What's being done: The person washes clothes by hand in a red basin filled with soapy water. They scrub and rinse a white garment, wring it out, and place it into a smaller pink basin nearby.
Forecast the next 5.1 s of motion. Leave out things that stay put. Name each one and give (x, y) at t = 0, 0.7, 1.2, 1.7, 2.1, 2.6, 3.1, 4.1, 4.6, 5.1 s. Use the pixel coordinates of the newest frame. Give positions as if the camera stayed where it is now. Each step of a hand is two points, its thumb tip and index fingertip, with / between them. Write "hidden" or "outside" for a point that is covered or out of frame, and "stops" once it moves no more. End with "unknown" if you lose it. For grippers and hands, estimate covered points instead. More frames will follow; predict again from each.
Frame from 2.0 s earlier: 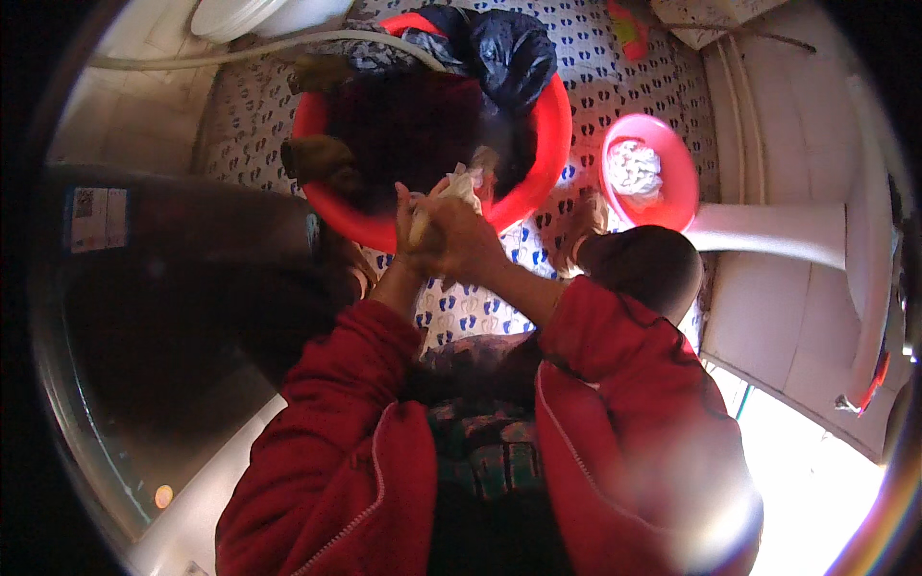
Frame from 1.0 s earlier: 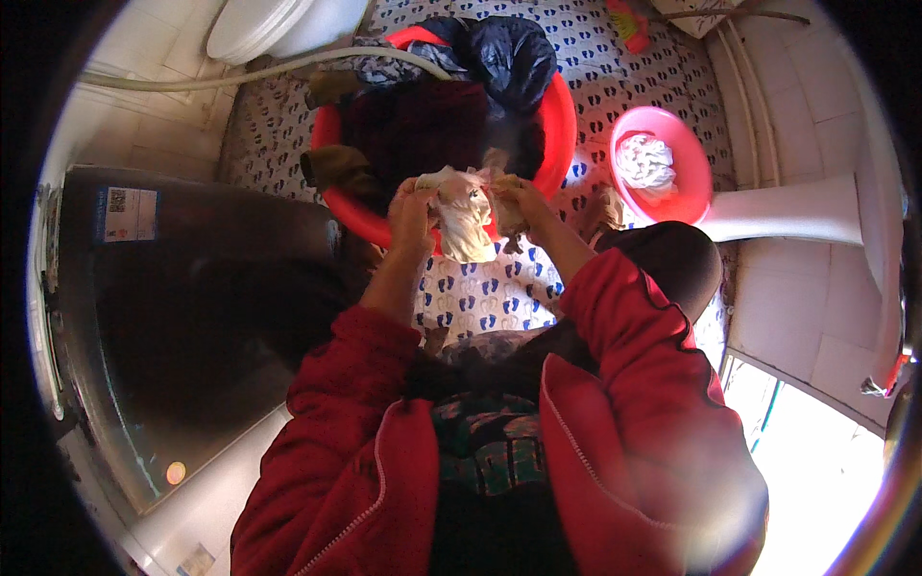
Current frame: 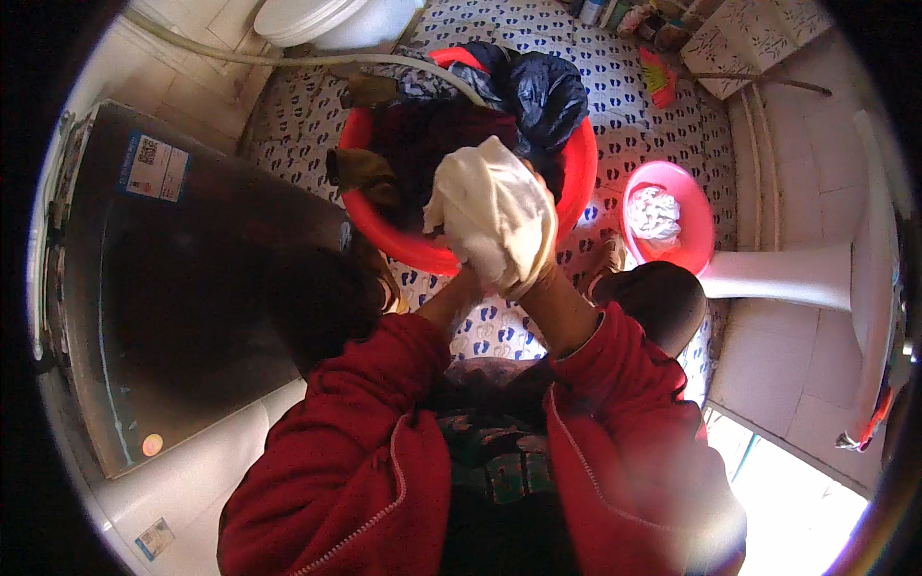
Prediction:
white garment: (493, 212) (475, 213) (481, 195) (473, 215) (463, 227) (467, 237) (472, 245) (489, 244) (504, 229) (476, 254)
wrapped bar of soap: hidden (510, 170) (502, 193) (508, 248) (511, 223) (501, 297) (448, 216) (504, 183) (548, 192) (481, 222)
left hand: (501, 220)/(515, 210) (472, 196)/(501, 186) (461, 195)/(505, 190) (464, 213)/(475, 216) (434, 208)/(463, 201) (426, 193)/(491, 190) (421, 192)/(473, 179) (426, 196)/(495, 186) (440, 188)/(501, 184) (453, 199)/(495, 194)
right hand: (523, 180)/(509, 171) (486, 182)/(519, 154) (483, 208)/(510, 176) (517, 217)/(495, 221) (541, 195)/(495, 193) (516, 264)/(469, 258) (438, 244)/(446, 190) (480, 209)/(505, 173) (522, 184)/(547, 166) (467, 233)/(482, 178)

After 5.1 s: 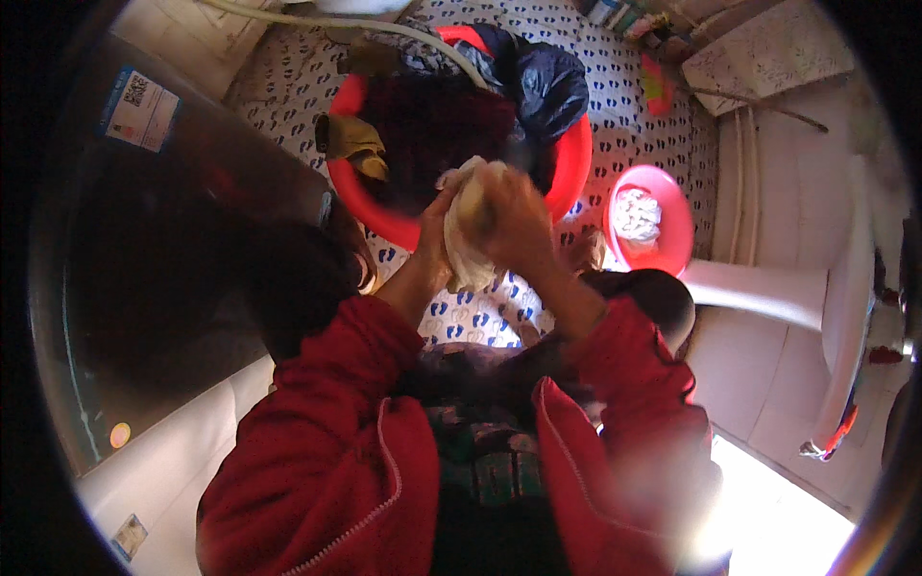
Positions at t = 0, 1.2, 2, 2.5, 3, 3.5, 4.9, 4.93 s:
white garment: (464, 238) (514, 191) (477, 229) (463, 231) (472, 215) (479, 196) (439, 189) (444, 188)
wrapped bar of soap: (477, 206) hidden (495, 161) (473, 200) (513, 211) hidden (465, 208) (484, 196)
left hand: (446, 180)/(489, 178) (424, 149)/(492, 150) (428, 170)/(500, 173) (416, 167)/(492, 171) (420, 165)/(465, 162) (432, 166)/(462, 157) (415, 187)/(455, 175) (418, 183)/(458, 172)
right hand: (460, 216)/(485, 161) (536, 178)/(512, 172) (472, 187)/(494, 143) (452, 210)/(482, 157) (521, 187)/(510, 172) (512, 196)/(478, 194) (442, 231)/(474, 186) (458, 213)/(489, 180)

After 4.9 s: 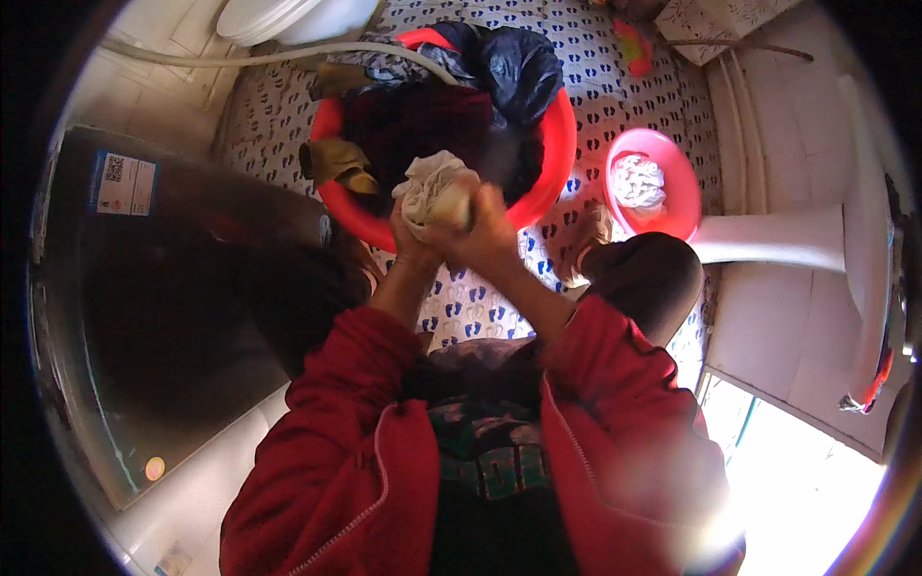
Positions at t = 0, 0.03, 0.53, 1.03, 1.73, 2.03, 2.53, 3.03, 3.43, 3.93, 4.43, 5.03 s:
white garment: (428, 190) (433, 188) (519, 191) (469, 210) (418, 181) (450, 222) (450, 218) (438, 211) (432, 232) (446, 233) (437, 225) (438, 223)
wrapped bar of soap: (454, 204) (472, 189) hidden hidden (541, 182) (449, 127) (474, 127) (535, 142) (443, 188) (454, 161) (476, 158) (448, 174)
left hand: (404, 192)/(441, 174) (405, 188)/(443, 170) (404, 163)/(418, 157) (433, 172)/(448, 170) (417, 165)/(425, 146) (493, 188)/(488, 148) (511, 187)/(491, 145) (493, 203)/(480, 157) (475, 197)/(470, 162) (470, 190)/(475, 174) (452, 185)/(474, 160) (451, 190)/(468, 170)
right hand: (435, 230)/(459, 181) (448, 210)/(475, 172) (516, 165)/(488, 158) (491, 201)/(476, 197) (518, 187)/(531, 159) (435, 150)/(462, 97) (446, 156)/(465, 113) (526, 140)/(533, 126) (429, 219)/(453, 151) (433, 188)/(465, 135) (454, 184)/(489, 136) (424, 201)/(452, 149)

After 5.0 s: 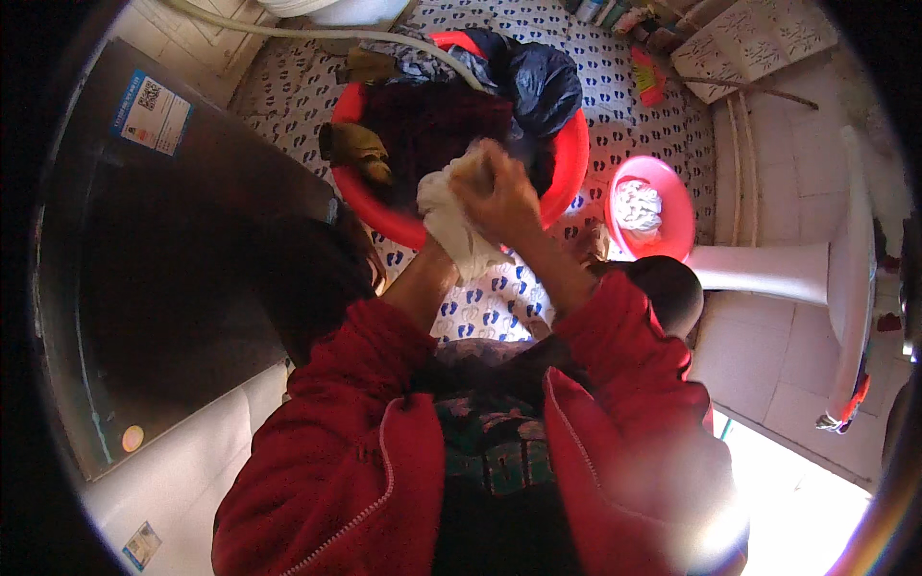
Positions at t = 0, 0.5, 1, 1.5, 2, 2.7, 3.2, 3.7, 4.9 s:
white garment: (454, 219) (465, 211) (454, 225) (453, 207) (460, 192) (458, 188) (439, 203) (450, 209) (443, 226)
wrapped bar of soap: (474, 173) (535, 165) (488, 186) (503, 168) (508, 252) (528, 223) (473, 166) (503, 150) (479, 147)
left hand: (471, 188)/(487, 172) (508, 193)/(506, 168) (466, 181)/(490, 174) (459, 172)/(486, 158) (442, 170)/(468, 159) (467, 145)/(496, 136) (445, 161)/(480, 148) (489, 189)/(493, 163) (458, 184)/(477, 167)
right hand: (448, 194)/(480, 149) (547, 162)/(530, 140) (463, 208)/(498, 153) (470, 193)/(512, 146) (520, 222)/(501, 232) (522, 198)/(508, 182) (446, 195)/(486, 130) (475, 168)/(517, 132) (453, 185)/(495, 125)

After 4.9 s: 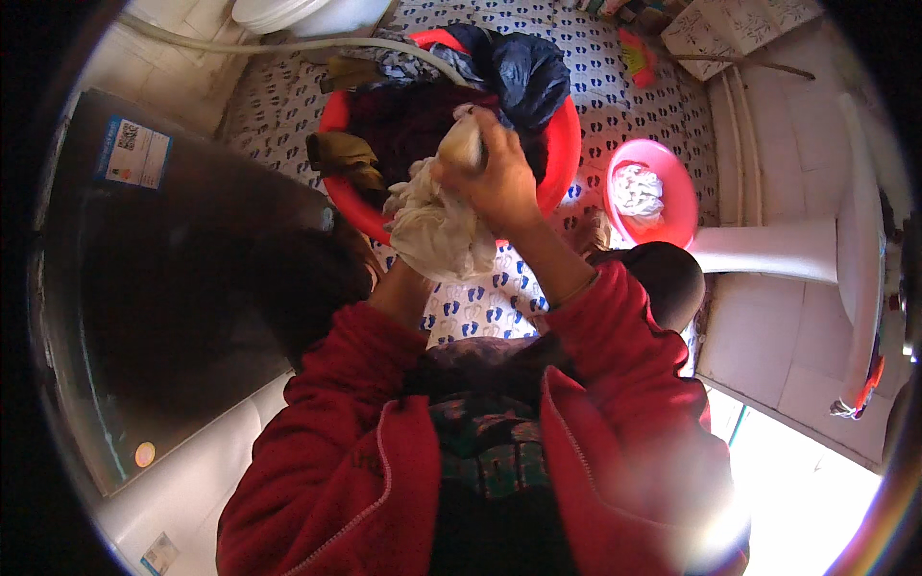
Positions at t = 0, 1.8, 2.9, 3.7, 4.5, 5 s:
white garment: (438, 228) (428, 222) (446, 193) (434, 188) (435, 188) (435, 200)
wrapped bar of soap: (462, 147) (462, 174) (484, 245) (443, 216) (454, 218) (462, 219)
left hand: (449, 185)/(469, 166) (457, 167)/(483, 147) (458, 174)/(473, 169) (449, 172)/(468, 156) (440, 146)/(461, 148) (451, 169)/(473, 158)
right hand: (439, 187)/(478, 123) (454, 197)/(497, 131) (491, 196)/(456, 195) (433, 234)/(468, 172) (435, 244)/(468, 176) (454, 240)/(461, 188)

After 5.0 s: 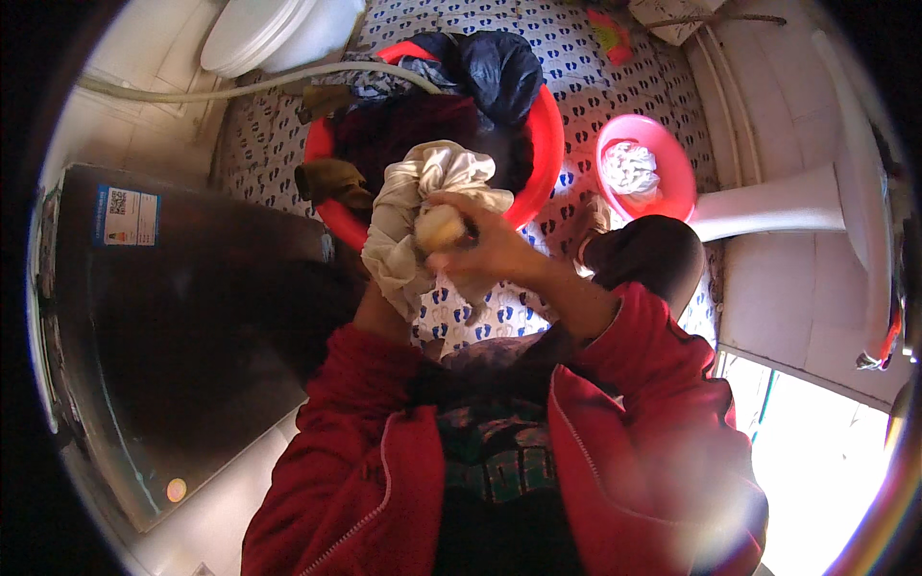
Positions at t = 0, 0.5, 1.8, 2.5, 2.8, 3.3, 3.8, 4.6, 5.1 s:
white garment: (411, 213) (445, 228) (476, 207) (436, 223) (430, 220) (405, 242) (427, 238) stops
wrapped bar of soap: (442, 228) (526, 190) hidden (502, 206) (511, 177) (399, 204) (441, 198) (459, 174) (446, 203)
left hand: (420, 181)/(441, 166) (442, 174)/(452, 182) (474, 221)/(494, 211) (432, 186)/(460, 157) (403, 188)/(432, 162) (417, 188)/(446, 165) (430, 185)/(459, 166) (453, 189)/(472, 174) (436, 201)/(454, 180)
right hand: (436, 250)/(438, 196) (517, 187)/(510, 170) (528, 164)/(488, 162) (490, 229)/(497, 178) (481, 218)/(507, 152) (395, 231)/(399, 165) (429, 232)/(432, 174) (448, 199)/(472, 150) (438, 227)/(454, 167)

